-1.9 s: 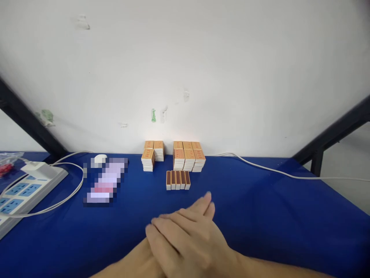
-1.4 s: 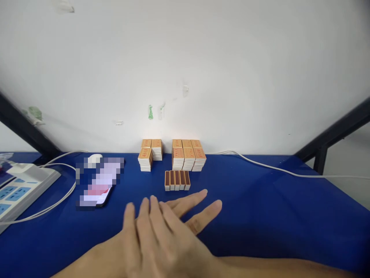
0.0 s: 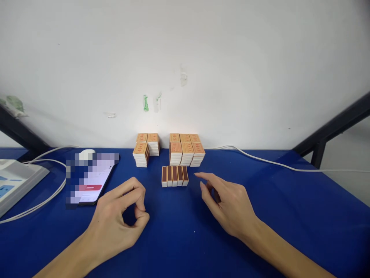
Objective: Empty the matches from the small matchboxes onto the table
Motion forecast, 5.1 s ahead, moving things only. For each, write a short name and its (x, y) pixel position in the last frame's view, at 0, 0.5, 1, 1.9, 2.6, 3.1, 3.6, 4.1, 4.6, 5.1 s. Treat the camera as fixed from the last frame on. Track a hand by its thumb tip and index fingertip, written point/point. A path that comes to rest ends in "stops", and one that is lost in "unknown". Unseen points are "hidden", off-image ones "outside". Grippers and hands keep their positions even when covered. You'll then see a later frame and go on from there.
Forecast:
left hand: (139, 206)/(138, 215) (140, 203)/(142, 220) (149, 199)/(168, 187) (140, 209)/(137, 231) (154, 194)/(162, 202) (162, 202)/(154, 200) (158, 194)/(149, 191) (158, 188)/(156, 181) (152, 198)/(148, 211) (150, 185)/(142, 208)
right hand: (204, 184)/(196, 175) (203, 184)/(195, 175) (199, 186)/(191, 176) (197, 187)/(187, 171) (200, 186)/(189, 170) (199, 186)/(189, 169) (200, 186)/(190, 169) (199, 187)/(189, 170) (197, 189)/(187, 173) (198, 190)/(186, 176)

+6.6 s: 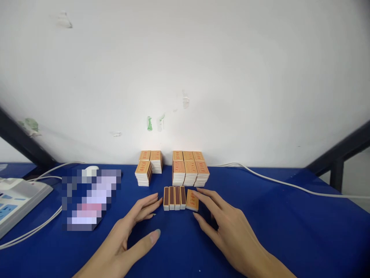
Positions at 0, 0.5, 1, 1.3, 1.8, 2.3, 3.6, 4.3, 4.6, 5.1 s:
orange matchbox sleeve: (193, 200) (192, 201) (192, 200) (192, 201) (191, 203) (194, 206) (175, 206) (175, 250) (180, 249) (176, 260)
small matchbox with brown striker: (183, 198) (183, 198) (183, 198) (183, 198) (183, 198) (183, 198) (166, 198) stops
small matchbox with brown striker: (177, 198) (177, 198) (177, 198) (177, 198) (177, 198) (177, 198) (161, 198) stops
small matchbox with brown striker: (172, 198) (172, 198) (172, 198) (172, 198) (172, 198) (172, 198) (156, 198) stops
small matchbox with brown striker: (166, 198) (166, 198) (166, 198) (166, 198) (166, 198) (166, 198) (149, 200) stops
left hand: (155, 228)/(153, 196) (158, 235)/(154, 198) (159, 228)/(156, 199) (145, 211)/(141, 241) (153, 221)/(153, 238) (158, 229)/(157, 247) (154, 228)/(149, 210) (171, 241)/(165, 214) (184, 235)/(183, 225) (179, 251)/(182, 233)
right hand: (198, 211)/(192, 192) (200, 210)/(190, 194) (200, 210)/(191, 193) (202, 213)/(193, 194) (202, 215)/(193, 197) (203, 216)/(194, 197) (181, 213)/(172, 195) (188, 267)/(176, 222) (198, 270)/(174, 227) outside/(165, 234)

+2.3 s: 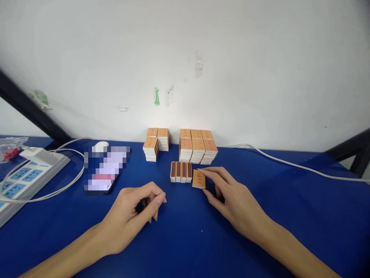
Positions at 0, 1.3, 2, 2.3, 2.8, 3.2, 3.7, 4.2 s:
orange matchbox sleeve: (199, 179) (180, 178) (180, 211) (185, 210) (180, 219) (179, 218) (180, 219) (178, 227)
white matchbox tray: hidden hidden hidden hidden hidden (175, 202) (173, 203) (179, 209)
small matchbox with brown striker: (189, 172) (172, 171) stops
small matchbox with brown striker: (184, 172) (167, 171) stops
small matchbox with brown striker: (179, 171) (162, 171) stops
small matchbox with brown striker: (173, 171) (156, 171) stops
left hand: (164, 194)/(163, 209) (160, 194)/(156, 180) (176, 203)/(171, 183) (189, 199)/(187, 193) (184, 212)/(186, 201) (185, 214)/(187, 201) (185, 209)/(184, 198) (186, 211)/(181, 192)
right hand: (207, 188)/(199, 172) (186, 185)/(177, 169) (191, 225)/(182, 188) (200, 228)/(180, 191) (194, 240)/(171, 197) (191, 238)/(171, 199) (190, 234)/(170, 203) (187, 223)/(177, 206)

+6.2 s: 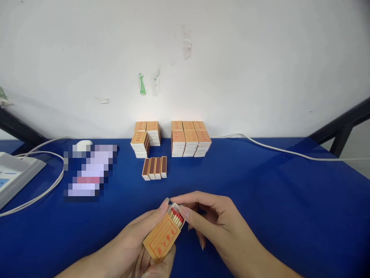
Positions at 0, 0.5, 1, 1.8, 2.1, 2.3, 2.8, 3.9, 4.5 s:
orange matchbox sleeve: (161, 238) (161, 241) (160, 236) (155, 223) (152, 220) (153, 219) (152, 221) (152, 219) (157, 227)
white matchbox tray: (176, 215) (177, 216) (179, 208) (183, 213) (180, 204) (181, 206) (182, 201) (184, 210) (198, 220)
bunch of red-tipped matches: (176, 219) (176, 219) (180, 210) (184, 214) (180, 204) (181, 206) (182, 201) (184, 208) hidden
left hand: (172, 199)/(151, 271) (179, 201)/(155, 271) (166, 201)/(144, 277) (184, 210)/(181, 233) (171, 203)/(170, 213) (175, 206)/(175, 214) (185, 226)/(178, 204) (190, 234)/(181, 197) (195, 245)/(186, 204)
right hand: (175, 208)/(166, 204) (176, 209)/(165, 205) (184, 192)/(175, 191) (182, 208)/(175, 193) (177, 227)/(174, 187) (179, 232)/(174, 187) (183, 232)/(180, 187) (208, 247)/(187, 218) (210, 231)/(192, 216)

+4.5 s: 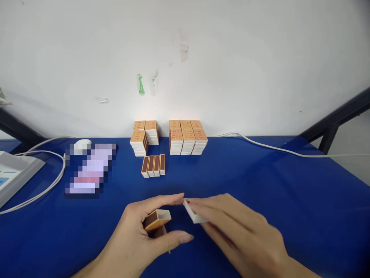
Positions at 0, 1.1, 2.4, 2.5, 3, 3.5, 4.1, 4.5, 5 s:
orange matchbox sleeve: (157, 221) (193, 183) (192, 185) (192, 186) (193, 188) (199, 184) stops
white matchbox tray: (195, 212) (207, 180) (209, 187) (211, 188) (210, 186) (214, 187) (214, 188) (214, 188) (216, 191)
left hand: (192, 236)/(184, 199) (209, 186)/(209, 178) (215, 201)/(210, 185) (215, 204)/(210, 185) (211, 198)/(206, 184) (209, 194)/(206, 187) (211, 193)/(211, 186) (212, 193)/(212, 186) (209, 194)/(215, 182)
right hand: (206, 223)/(189, 208) (202, 174)/(202, 175) (207, 188)/(207, 184) (209, 188)/(209, 185) (208, 182)/(205, 182) (217, 184)/(213, 183) (224, 188)/(215, 181) (226, 188)/(221, 182) (228, 192)/(217, 181)

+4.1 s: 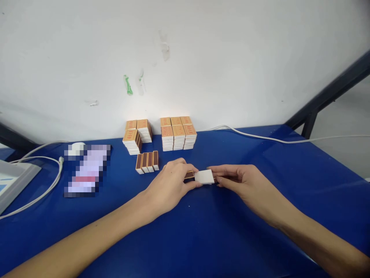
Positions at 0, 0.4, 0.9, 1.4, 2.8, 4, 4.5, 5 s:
orange matchbox sleeve: (189, 175) (188, 175) (190, 177) (188, 176) (160, 198) (172, 196) (187, 191) (182, 197)
white matchbox tray: (204, 178) (204, 178) (206, 180) (206, 182) (198, 174) (215, 155) (209, 158) (212, 157)
left hand: (202, 183)/(202, 177) (203, 182)/(202, 177) (201, 184)/(205, 173) (194, 183)/(203, 165) (173, 196)/(180, 182) (177, 189)/(188, 187) (186, 187)/(199, 181) (184, 191)/(194, 186)
right hand: (212, 176)/(205, 172) (214, 177)/(211, 172) (216, 180)/(207, 171) (208, 183)/(203, 177) (202, 181)/(196, 169) (218, 154)/(213, 151) (213, 156)/(208, 150) (217, 156)/(211, 151)

